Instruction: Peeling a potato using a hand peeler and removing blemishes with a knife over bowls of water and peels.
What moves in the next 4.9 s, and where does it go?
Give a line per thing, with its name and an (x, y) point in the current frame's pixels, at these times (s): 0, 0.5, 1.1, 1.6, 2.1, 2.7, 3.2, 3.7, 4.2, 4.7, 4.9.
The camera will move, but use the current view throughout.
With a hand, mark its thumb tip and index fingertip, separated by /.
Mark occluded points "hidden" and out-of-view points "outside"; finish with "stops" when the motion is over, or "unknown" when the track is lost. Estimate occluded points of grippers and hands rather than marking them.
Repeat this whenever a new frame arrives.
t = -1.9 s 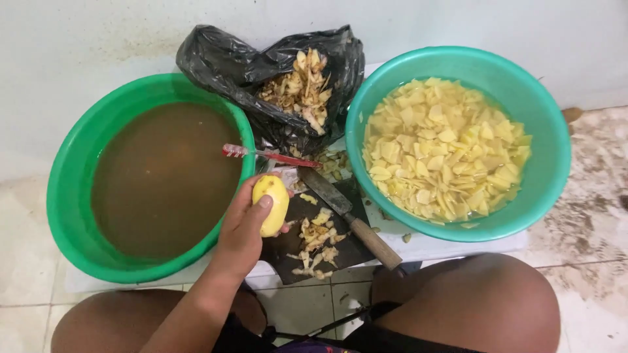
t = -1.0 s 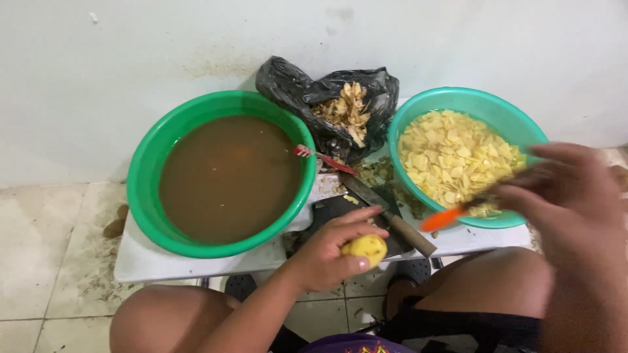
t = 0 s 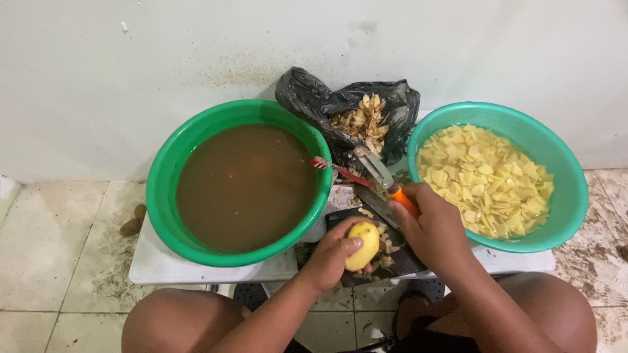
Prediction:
peeled yellow potato: (361, 245) (345, 220) (355, 211) (351, 216) (350, 221) (367, 232) (357, 226) (353, 224) (361, 228) (359, 220) (357, 216)
orange-handled metal peeler: (390, 185) (389, 214) (381, 226) (379, 226) (385, 220) (404, 210) (386, 228) (382, 231) (396, 215) (398, 211) (389, 224)
left hand: (358, 247)/(375, 226) (328, 206)/(343, 193) (359, 237)/(356, 194) (364, 229)/(352, 197) (366, 227)/(352, 202) (376, 237)/(373, 206) (346, 228)/(363, 199) (369, 238)/(361, 203) (375, 233)/(359, 194) (359, 244)/(361, 202) (363, 235)/(357, 197)
right hand: (393, 208)/(405, 197) (397, 229)/(401, 220) (389, 238)/(398, 234) (385, 238)/(395, 231) (389, 232)/(397, 229) (407, 218)/(422, 212) (394, 239)/(399, 231) (388, 244)/(394, 234) (398, 226)/(409, 218) (405, 223)/(413, 214) (396, 235)/(403, 228)

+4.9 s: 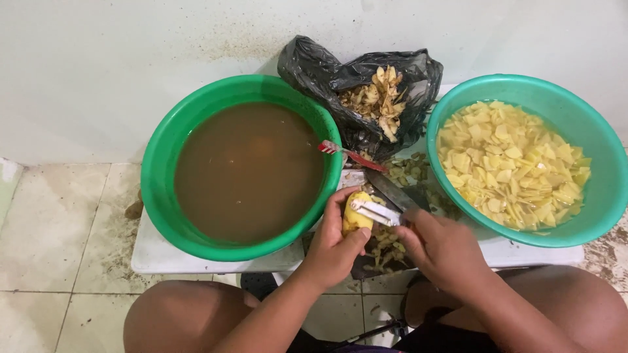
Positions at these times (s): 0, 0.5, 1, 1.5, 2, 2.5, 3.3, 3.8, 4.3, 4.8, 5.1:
peeled yellow potato: (357, 213) (357, 215) (350, 218) (350, 218) (367, 230) (374, 237) (352, 217) (348, 217) (354, 213) (350, 204) (347, 209)
orange-handled metal peeler: (394, 219) (387, 224) (395, 213) (387, 226) (403, 206) (405, 202) (392, 224) (388, 224) (397, 217) (391, 226) (389, 224)
left hand: (364, 234)/(358, 190) (371, 234)/(361, 194) (370, 228)/(358, 205) (371, 232)/(356, 200) (382, 236)/(362, 190) (378, 242)/(381, 213) (341, 210)/(353, 186) (368, 235)/(355, 198) (370, 238)/(353, 187) (365, 237)/(343, 174) (365, 232)/(346, 183)
right hand: (401, 232)/(409, 223) (394, 238)/(401, 225) (400, 229)/(412, 219) (395, 240)/(402, 232) (410, 218)/(425, 210) (409, 218)/(424, 204) (399, 235)/(407, 226) (393, 240)/(402, 230) (404, 229)/(413, 218) (399, 239)/(406, 225) (395, 238)/(403, 226)

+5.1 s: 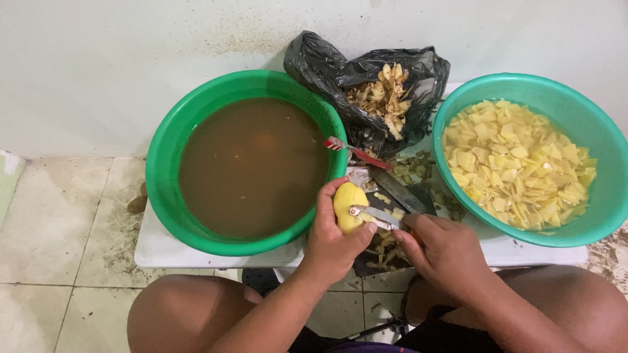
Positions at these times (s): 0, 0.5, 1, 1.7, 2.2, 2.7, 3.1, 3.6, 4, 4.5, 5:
peeled yellow potato: (350, 207) (349, 201) (358, 208) (353, 211) (359, 211) (353, 215) (351, 211) (356, 210) (377, 222) (293, 170) (284, 166)
orange-handled metal peeler: (392, 223) (404, 209) (411, 204) (395, 224) (389, 231) (404, 210) (399, 221) (418, 203) (421, 217) (410, 203) (406, 207)
left hand: (368, 231)/(350, 181) (363, 210)/(348, 179) (376, 225)/(347, 177) (338, 204)/(357, 183) (373, 240)/(362, 184) (377, 228)/(361, 194) (375, 226)/(358, 192) (380, 229)/(357, 192) (386, 245)/(378, 201) (296, 195)/(291, 148) (287, 188)/(272, 150)
right hand: (399, 237)/(407, 226) (409, 221)/(422, 210) (412, 222)/(429, 209) (403, 236)/(409, 220) (396, 245)/(401, 229) (405, 226)/(420, 213) (404, 231)/(418, 219) (414, 218)/(429, 203) (398, 230)/(412, 216) (407, 221)/(414, 210) (406, 226)/(413, 213)

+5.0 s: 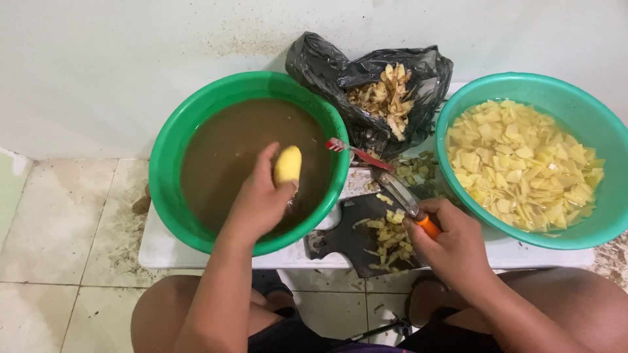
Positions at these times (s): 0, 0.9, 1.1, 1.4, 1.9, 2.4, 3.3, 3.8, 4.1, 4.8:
peeled yellow potato with dark blemishes: hidden (342, 190) (359, 199) (365, 209) (366, 210) (365, 208) (374, 217) (371, 205) (373, 205) (365, 222)
orange-handled metal peeler: (411, 207) (411, 205) (408, 211) (398, 220) (414, 200) (407, 212) (407, 206) (395, 223) (395, 224) (400, 218)
left hand: (291, 189)/(275, 150) (353, 209)/(340, 169) (367, 214)/(360, 177) (381, 233)/(369, 186) (392, 232)/(365, 197) (384, 227)/(364, 188) (385, 233)/(376, 202) (384, 231)/(376, 189) (388, 228)/(371, 181) (386, 229)/(369, 203)
right hand: (411, 226)/(418, 214) (416, 220)/(418, 211) (416, 226)/(419, 212) (407, 234)/(413, 219) (419, 214)/(428, 205) (412, 228)/(418, 215) (418, 216)/(420, 211) (407, 241)/(416, 227) stops

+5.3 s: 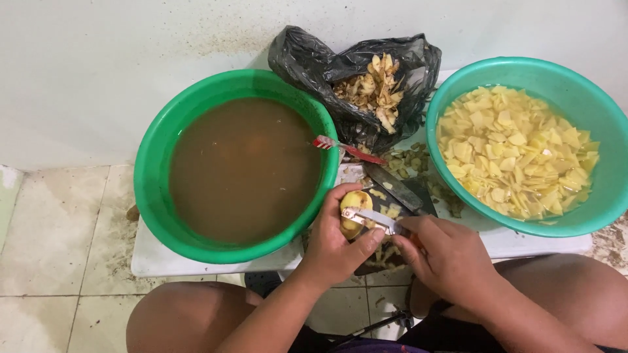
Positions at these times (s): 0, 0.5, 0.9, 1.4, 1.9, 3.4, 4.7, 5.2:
peeled yellow potato with dark blemishes: (355, 212) (356, 229) (378, 235) (362, 211) (363, 217) (354, 218) (360, 212) (354, 212)
orange-handled metal peeler: (388, 225) (400, 205) (413, 198) (408, 203) (406, 201) (391, 225) (415, 197) (402, 208)
left hand: (375, 238)/(363, 187) (386, 238)/(365, 215) (385, 240)/(386, 211) (368, 223)/(366, 191) (376, 231)/(370, 198) (379, 245)/(364, 202) (356, 210)/(363, 191) (339, 203)/(359, 187)
right hand: (399, 242)/(407, 227) (407, 225)/(417, 210) (418, 211)/(433, 200) (413, 215)/(424, 200) (415, 219)/(421, 206) (401, 238)/(407, 223) (418, 207)/(429, 196) (405, 223)/(416, 212)

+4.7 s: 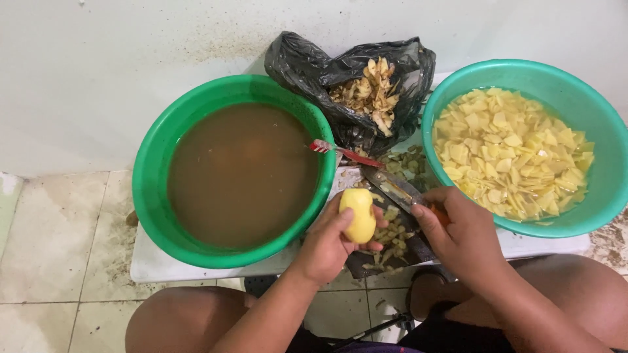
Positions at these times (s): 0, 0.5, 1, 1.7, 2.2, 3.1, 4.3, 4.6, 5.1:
peeled yellow potato with dark blemishes: (357, 215) (352, 214) (353, 211) (357, 217) (353, 216) (355, 217) (361, 222) (354, 218) (351, 226)
orange-handled metal peeler: (412, 199) (399, 211) (385, 229) (411, 196) (388, 219) (396, 215) (397, 210) (387, 223) (386, 220)
left hand: (354, 213)/(361, 194) (337, 206)/(356, 190) (313, 204)/(346, 179) (378, 227)/(364, 199) (354, 220)/(350, 184) (378, 220)/(362, 199) (361, 246)/(368, 205) (368, 236)/(366, 194) (376, 235)/(358, 204)
right hand: (415, 209)/(426, 199) (402, 226)/(413, 214) (391, 244)/(399, 231) (416, 204)/(426, 197) (395, 227)/(401, 218) (397, 226)/(410, 214) (400, 233)/(405, 202) (396, 238)/(397, 227) (393, 240)/(396, 224)

